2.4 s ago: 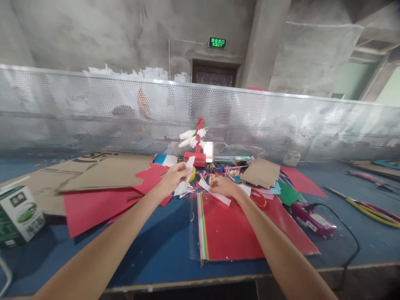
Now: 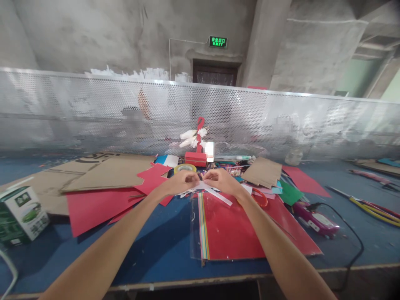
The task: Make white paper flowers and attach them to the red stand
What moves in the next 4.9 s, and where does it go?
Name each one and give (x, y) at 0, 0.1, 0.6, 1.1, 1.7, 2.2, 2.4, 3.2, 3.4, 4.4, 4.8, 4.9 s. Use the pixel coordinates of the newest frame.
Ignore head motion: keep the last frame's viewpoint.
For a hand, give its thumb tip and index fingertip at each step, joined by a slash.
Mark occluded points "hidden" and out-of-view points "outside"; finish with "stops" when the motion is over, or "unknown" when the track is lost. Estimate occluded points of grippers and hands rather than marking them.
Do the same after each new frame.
white paper strip: (200, 182) (201, 182) (203, 183) (205, 181) (206, 179) (207, 176) (206, 175) (202, 174) (200, 178) stops
left hand: (201, 184)/(199, 186) (201, 184)/(199, 186) (203, 182)/(199, 185) (201, 186)/(201, 187) (204, 186)/(204, 186) (207, 186)/(204, 180) (207, 186)/(209, 182) (200, 175)/(199, 173) stops
right hand: (205, 182)/(204, 183) (205, 181)/(204, 181) (205, 187)/(200, 182) (204, 183)/(201, 184) (205, 175)/(207, 179) (206, 173)/(208, 175) (207, 176)/(207, 174) (201, 179)/(199, 165) (203, 175)/(201, 173) (201, 184)/(198, 182) (202, 185)/(199, 187) (202, 186)/(199, 188)

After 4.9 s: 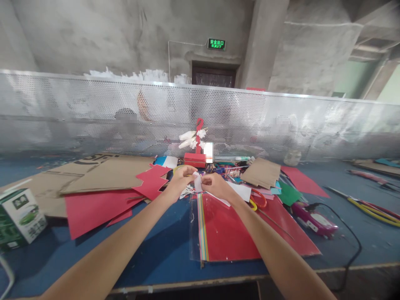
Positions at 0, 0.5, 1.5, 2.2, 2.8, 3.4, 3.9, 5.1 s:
left hand: (198, 177)/(197, 172) (198, 175)/(198, 173) (195, 178)/(198, 179) (200, 180)/(197, 184) stops
right hand: (201, 187)/(198, 189) (200, 186)/(197, 188) (204, 178)/(204, 179) (200, 186)/(199, 183) (203, 181)/(200, 180) (202, 179)/(200, 179) stops

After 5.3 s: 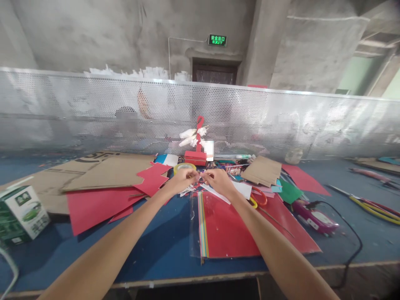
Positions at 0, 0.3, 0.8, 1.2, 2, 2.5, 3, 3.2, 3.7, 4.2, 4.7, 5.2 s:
white paper strip: (200, 176) (201, 176) (200, 175) (199, 175) (200, 178) (199, 175) (198, 176) (198, 176) (193, 174) (185, 177) hidden hidden
white paper strip: (216, 193) (216, 193) (216, 193) (216, 193) (216, 193) (216, 193) (216, 193) (216, 193) (216, 193) (216, 193) (215, 191) (202, 177)
left hand: (201, 178)/(199, 180) (202, 179)/(198, 181) (199, 177)/(197, 179) (199, 177)/(196, 180) (200, 179)/(198, 181) (198, 179)/(196, 181) (198, 179)/(197, 181) (197, 179)/(196, 181) (194, 177)/(192, 179) (184, 180)/(183, 179) (184, 180)/(183, 180) (191, 174)/(191, 174)
right hand: (202, 174)/(205, 184) (202, 173)/(206, 186) (205, 173)/(206, 182) (203, 174)/(204, 182) (202, 177)/(204, 187) (205, 176)/(204, 180) (204, 171)/(207, 184) (202, 175)/(203, 180) (204, 175)/(204, 183) (210, 189)/(212, 189) (213, 189)/(212, 190) (204, 176)/(204, 176)

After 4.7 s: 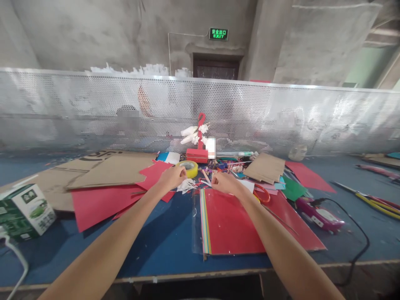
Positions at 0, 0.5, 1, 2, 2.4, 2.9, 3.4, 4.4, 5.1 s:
white paper strip: (217, 188) (204, 174) (201, 174) (202, 174) (202, 174) (201, 182) (202, 181) (203, 181) (209, 178)
left hand: (186, 177)/(185, 178) (193, 171)/(193, 172) (205, 173)/(203, 172) (199, 169)/(198, 172) (196, 169)/(199, 167) (206, 184)/(206, 176) (205, 180)/(204, 180) (204, 180)/(201, 181) (206, 181)/(201, 184)
right hand: (215, 186)/(214, 187) (206, 174)/(205, 174) (203, 173)/(205, 174) (204, 176)/(204, 174) (204, 177)/(205, 178) (204, 185)/(202, 184) (204, 181)/(203, 182) (203, 186)/(201, 181) (210, 181)/(201, 178)

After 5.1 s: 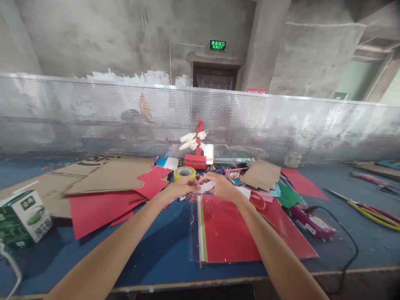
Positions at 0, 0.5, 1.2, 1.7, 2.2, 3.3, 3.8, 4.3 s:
white paper strip: (206, 187) (208, 186) (204, 179) (203, 178) (203, 177) (198, 183) stops
left hand: (203, 189)/(198, 191) (202, 193)/(200, 192) (204, 188)/(202, 187) (204, 189)/(203, 184) (205, 188)/(204, 179) (200, 178)/(197, 174) (199, 177)/(198, 174) (199, 179)/(200, 178)
right hand: (208, 188)/(199, 186) (205, 189)/(203, 189) (204, 179)/(207, 181) (203, 177)/(207, 180) (203, 177)/(206, 176) (200, 182)/(200, 175) (199, 184)/(200, 180) (202, 184)/(201, 180)

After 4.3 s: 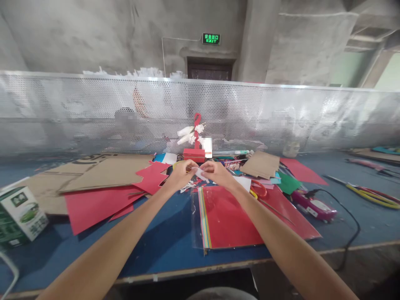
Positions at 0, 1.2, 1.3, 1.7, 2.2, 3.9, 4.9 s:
right hand: (201, 174)/(200, 171) (204, 174)/(203, 170) (204, 174)/(203, 170) (204, 174)/(202, 171) (202, 174)/(201, 171) (201, 172)/(201, 174) (202, 166)/(208, 180)

